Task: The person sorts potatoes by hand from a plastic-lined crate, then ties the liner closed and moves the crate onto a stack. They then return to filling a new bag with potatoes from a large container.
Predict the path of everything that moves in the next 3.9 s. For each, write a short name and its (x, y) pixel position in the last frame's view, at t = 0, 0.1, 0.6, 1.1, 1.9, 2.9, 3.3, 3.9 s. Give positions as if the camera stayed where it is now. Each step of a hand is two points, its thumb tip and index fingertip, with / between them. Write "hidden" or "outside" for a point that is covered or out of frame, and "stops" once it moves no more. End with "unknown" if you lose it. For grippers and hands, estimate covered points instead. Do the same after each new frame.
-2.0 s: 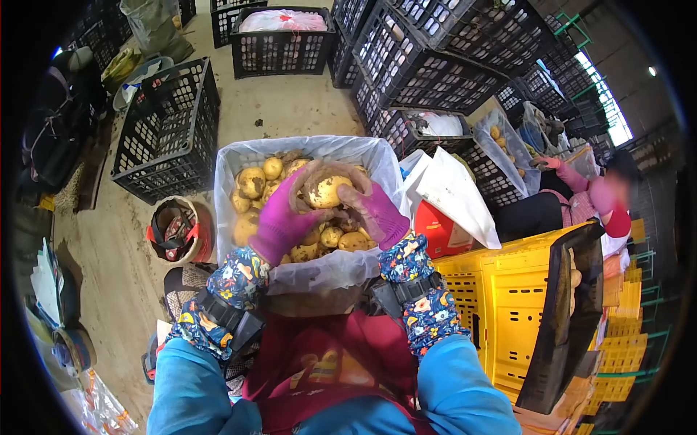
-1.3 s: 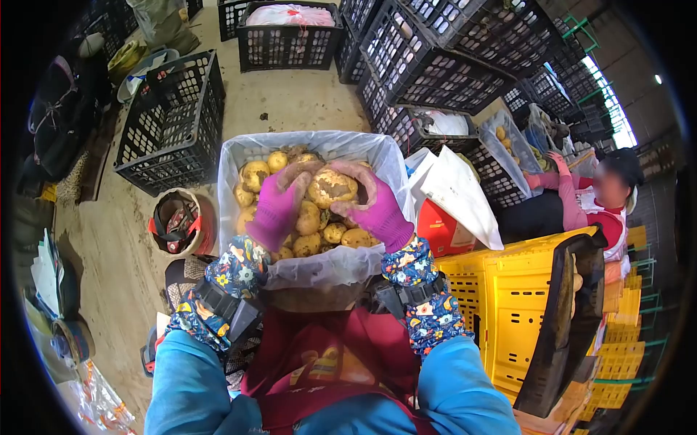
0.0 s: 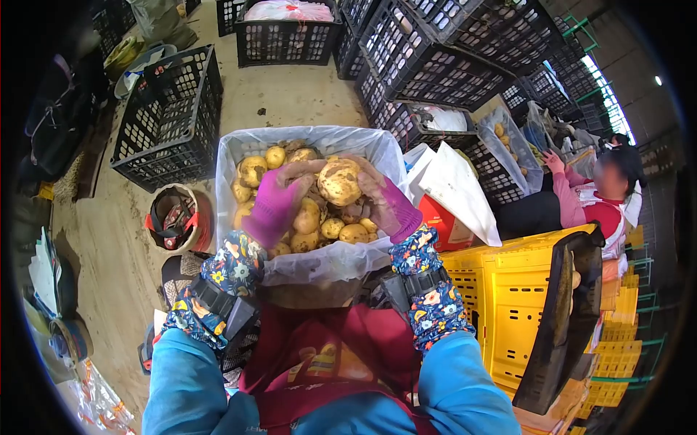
round mud-streaked potato: (340, 182) (339, 183) (424, 173) hidden hidden hidden hidden hidden
small oval potato: (307, 215) (307, 215) (297, 201) (293, 190) (294, 198) (321, 224) (312, 212) (300, 196)
round pale yellow potato: hidden hidden hidden hidden (364, 191) (348, 187) (346, 180) hidden
left hand: (323, 182)/(320, 160) (318, 180)/(320, 164) (299, 171)/(311, 166) (287, 161)/(302, 161) (291, 167)/(304, 165) (340, 203)/(339, 163) (343, 201)/(342, 167) (293, 160)/(313, 164)
right hand: (357, 174)/(343, 162) (350, 180)/(342, 160) (459, 179)/(430, 156) (457, 187)/(462, 152) (363, 206)/(368, 177) (368, 170)/(358, 164) (345, 186)/(362, 157) (499, 201)/(511, 175)

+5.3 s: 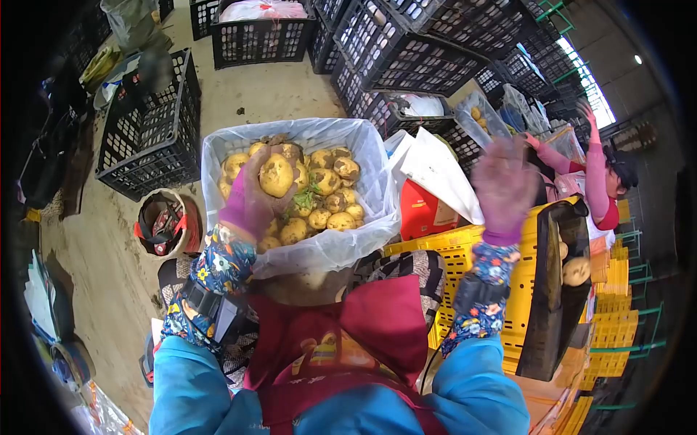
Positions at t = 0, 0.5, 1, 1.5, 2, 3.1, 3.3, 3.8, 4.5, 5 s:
small oval potato: (277, 174) (236, 148) (246, 161) (306, 198) (314, 214) (312, 208) (304, 192) (307, 196) hidden hidden
large mud-caked potato: hidden (286, 156) (283, 154) (312, 153) (330, 173) (339, 168) (317, 148) (325, 150) (320, 158) (326, 157)
left hand: (290, 175)/(275, 148) (213, 126)/(234, 123) (230, 136)/(245, 132) (308, 163)/(322, 161) (331, 187)/(327, 170) (331, 188)/(337, 169) (313, 176)/(323, 163) (309, 156)/(332, 170) (323, 182)/(301, 140) (332, 183)/(317, 140)
right hand: (524, 172)/(506, 142) (297, 168)/(305, 164) (275, 163)/(296, 150) (312, 149)/(318, 136) (347, 150)/(352, 128) (356, 134)/(341, 144) (339, 142)/(334, 138) (330, 154)/(336, 124) (345, 140)/(325, 141) (353, 134)/(342, 139)

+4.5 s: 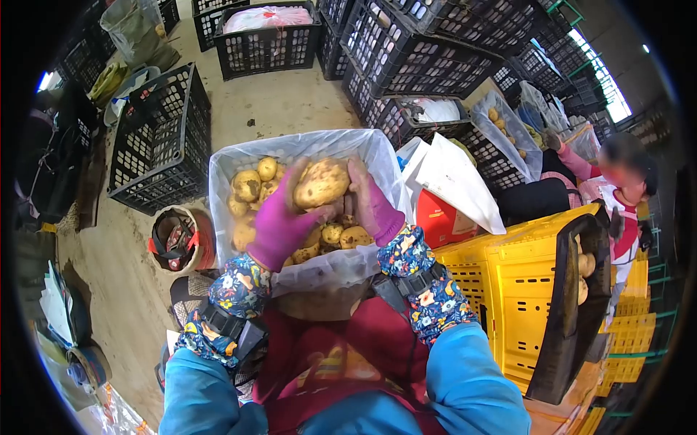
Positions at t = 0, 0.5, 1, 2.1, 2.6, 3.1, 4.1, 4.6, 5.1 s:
small oval potato: hidden hidden (304, 241) (327, 239) hidden hidden hidden hidden hidden
large oval dirt-speckled potato: hidden hidden hidden hidden hidden hidden (355, 180) (322, 185) (341, 192)
left hand: (325, 208)/(300, 164) (333, 211)/(316, 164) (309, 190)/(338, 204) (324, 216)/(307, 176) (318, 178)/(327, 182) (292, 217)/(295, 198) (297, 186)/(300, 183) (327, 195)/(308, 178) (333, 200)/(320, 185)
right hand: (346, 163)/(327, 162) (354, 156)/(344, 160) (358, 154)/(356, 145) (334, 260)/(332, 212) unknown

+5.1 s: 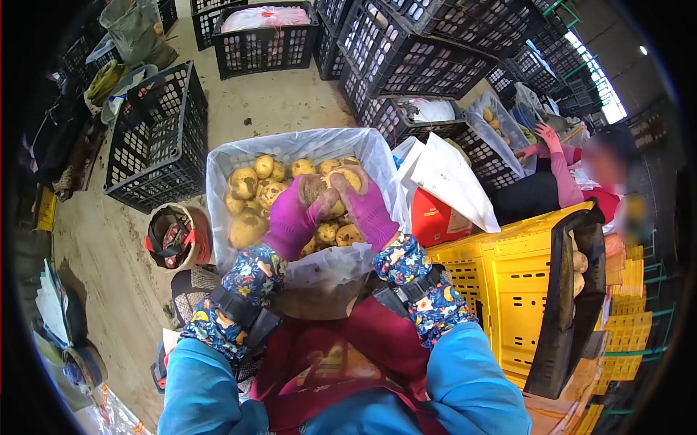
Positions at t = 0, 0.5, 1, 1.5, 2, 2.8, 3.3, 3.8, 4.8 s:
large oval dirt-speckled potato: (339, 187) (325, 190) (324, 181) (326, 194) (320, 190) (589, 221) hidden hidden hidden
large smooth yellow potato: hidden hidden hidden hidden hidden (310, 200) (301, 192) (316, 175) (389, 194)
left hand: (331, 194)/(317, 180) (300, 164)/(334, 179) (330, 208)/(318, 158) (328, 220)/(322, 167) (299, 172)/(303, 176) (291, 178)/(283, 160) (222, 144)/(266, 149) (288, 172)/(292, 172) (308, 184)/(313, 173)
right hand: (332, 180)/(341, 167) (321, 200)/(337, 164) (350, 166)/(347, 148) (348, 176)/(338, 169) (318, 215)/(321, 161) (586, 218)/(584, 191) (304, 210)/(301, 191) (323, 181)/(327, 160) (400, 182)/(381, 162)

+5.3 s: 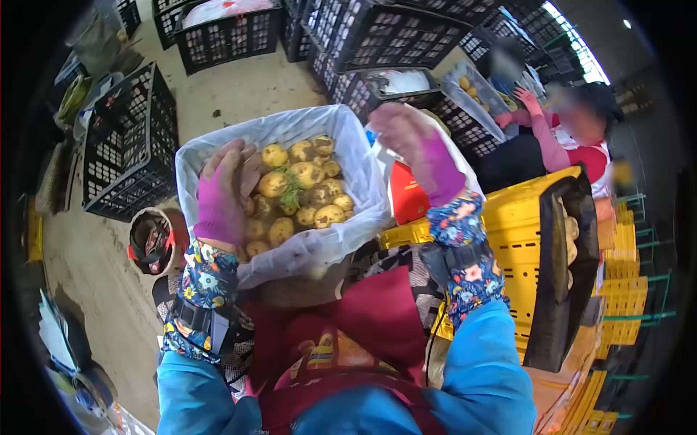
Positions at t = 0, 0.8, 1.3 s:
long yellow potato: (305, 175) (291, 172) (255, 162)
green leafy sprig: (289, 190) (277, 177) (268, 194)
left hand: (231, 156)/(239, 141) (222, 152)/(228, 148) (259, 177)/(264, 158)
right hand: (404, 130)/(393, 110) (287, 171)/(288, 163) (311, 170)/(313, 134)

